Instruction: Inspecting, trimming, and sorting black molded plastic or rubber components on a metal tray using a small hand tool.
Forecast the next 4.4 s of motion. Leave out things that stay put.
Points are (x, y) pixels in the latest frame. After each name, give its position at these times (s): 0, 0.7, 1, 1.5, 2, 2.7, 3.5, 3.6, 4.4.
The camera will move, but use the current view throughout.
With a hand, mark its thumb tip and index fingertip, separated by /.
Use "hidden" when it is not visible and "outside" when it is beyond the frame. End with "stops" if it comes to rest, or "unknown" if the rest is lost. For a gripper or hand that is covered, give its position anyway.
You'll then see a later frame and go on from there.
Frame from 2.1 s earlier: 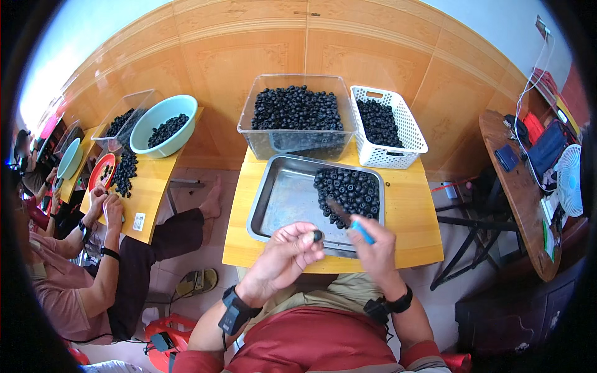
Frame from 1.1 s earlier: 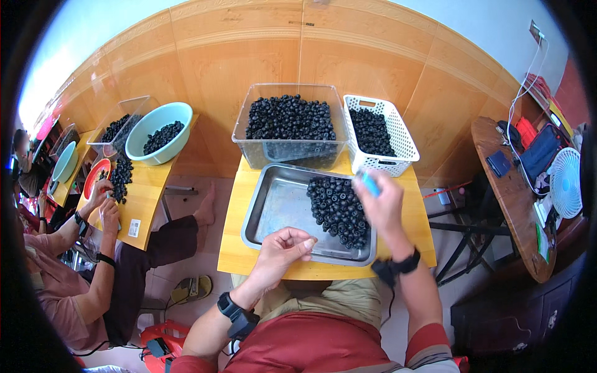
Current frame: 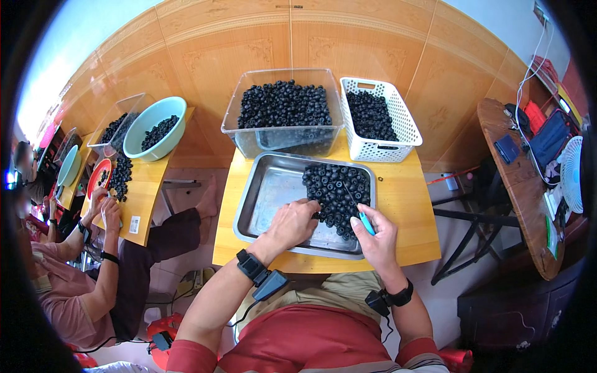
small knife with turquoise handle: (360, 214) (351, 222) (336, 232) (332, 239) (329, 241) (329, 232) (321, 241) (322, 240) (368, 174)
small black molded cap: hidden (310, 214) (308, 217) (310, 223) (309, 225) (307, 231) (314, 244) (314, 244) hidden
left hand: (315, 222)/(315, 210) (307, 216)/(309, 209) (299, 218)/(304, 211) (299, 226)/(305, 217) (297, 228)/(303, 220) (297, 230)/(303, 225) (304, 246)/(303, 244) (305, 246)/(304, 244) (307, 212)/(305, 201)
right hand: (353, 220)/(359, 206) (346, 230)/(351, 216) (334, 241)/(339, 224) (328, 247)/(335, 228) (326, 250)/(333, 229) (323, 244)/(328, 225) (311, 253)/(310, 243) (311, 253)/(310, 243) (360, 174)/(366, 164)

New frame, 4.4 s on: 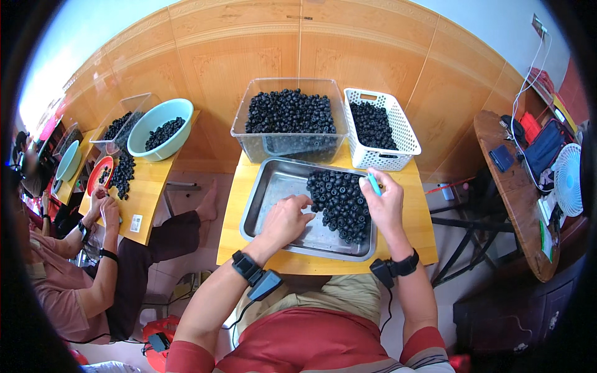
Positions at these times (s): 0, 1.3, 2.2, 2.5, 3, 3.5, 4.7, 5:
small knife with turquoise handle: (371, 181) (364, 226) (344, 232) (332, 236) (328, 240) (327, 244) (337, 226) (313, 239)
small black molded cap: hidden hidden (305, 219) (305, 221) (306, 223) (304, 227) (300, 237) (308, 243)
left hand: (311, 215)/(309, 205) (314, 218)/(318, 209) (301, 221)/(303, 215) (298, 222)/(303, 216) (296, 225)/(303, 217) (291, 229)/(302, 223) (291, 237)/(301, 235) (298, 239)/(308, 239)
right hand: (363, 180)/(369, 171) (356, 232)/(359, 222) (339, 241)/(343, 229) (332, 245)/(335, 232) (327, 249)/(333, 232) (324, 253)/(332, 234) (336, 236)/(340, 221) (306, 250)/(311, 230)

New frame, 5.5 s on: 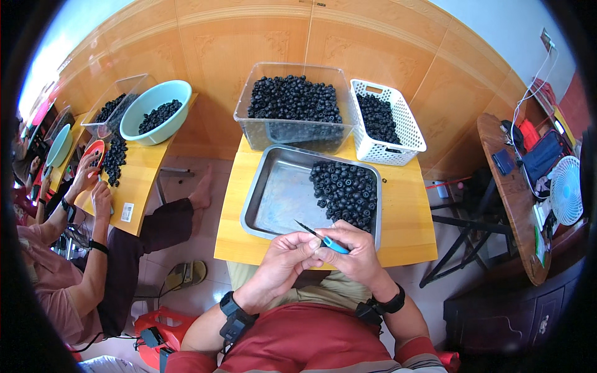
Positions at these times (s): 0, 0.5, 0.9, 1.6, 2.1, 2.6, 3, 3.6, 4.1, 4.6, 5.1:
small knife with turquoise handle: (323, 240) (327, 246) (329, 243) (400, 135) (334, 210) (327, 214) (325, 218) (320, 210) (313, 216) stops
left hand: (311, 242)/(319, 240) (317, 248)/(315, 236) (315, 245)/(313, 237) (256, 273)/(255, 272) (230, 266)/(240, 266) (242, 274)/(246, 275) (238, 286)/(243, 289) (236, 299)/(240, 304) (241, 289)/(244, 298) stops
right hand: (317, 250)/(317, 233) (318, 260)/(321, 240) (317, 254)/(322, 236) (391, 134)/(399, 125) (339, 219)/(337, 209) (334, 221)/(333, 212) (333, 222)/(333, 218) (328, 213)/(327, 202) (328, 217)/(325, 209) stops

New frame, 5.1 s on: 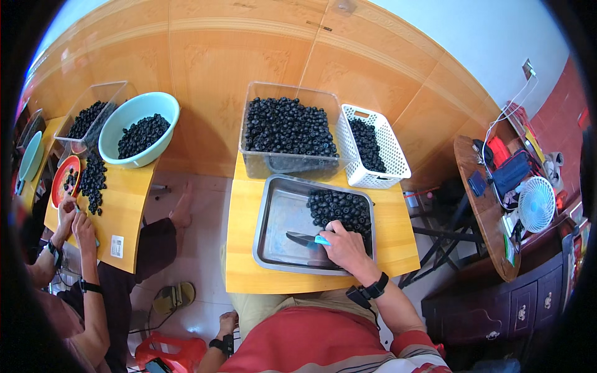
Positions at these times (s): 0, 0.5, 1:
small knife with turquoise handle: (314, 239) (320, 240) (328, 236)
left hand: (236, 309)/(239, 316) (227, 298)/(226, 297) (231, 288)/(220, 278)
right hand: (327, 242)/(324, 236) (330, 241)/(330, 240) (335, 239)/(338, 236)

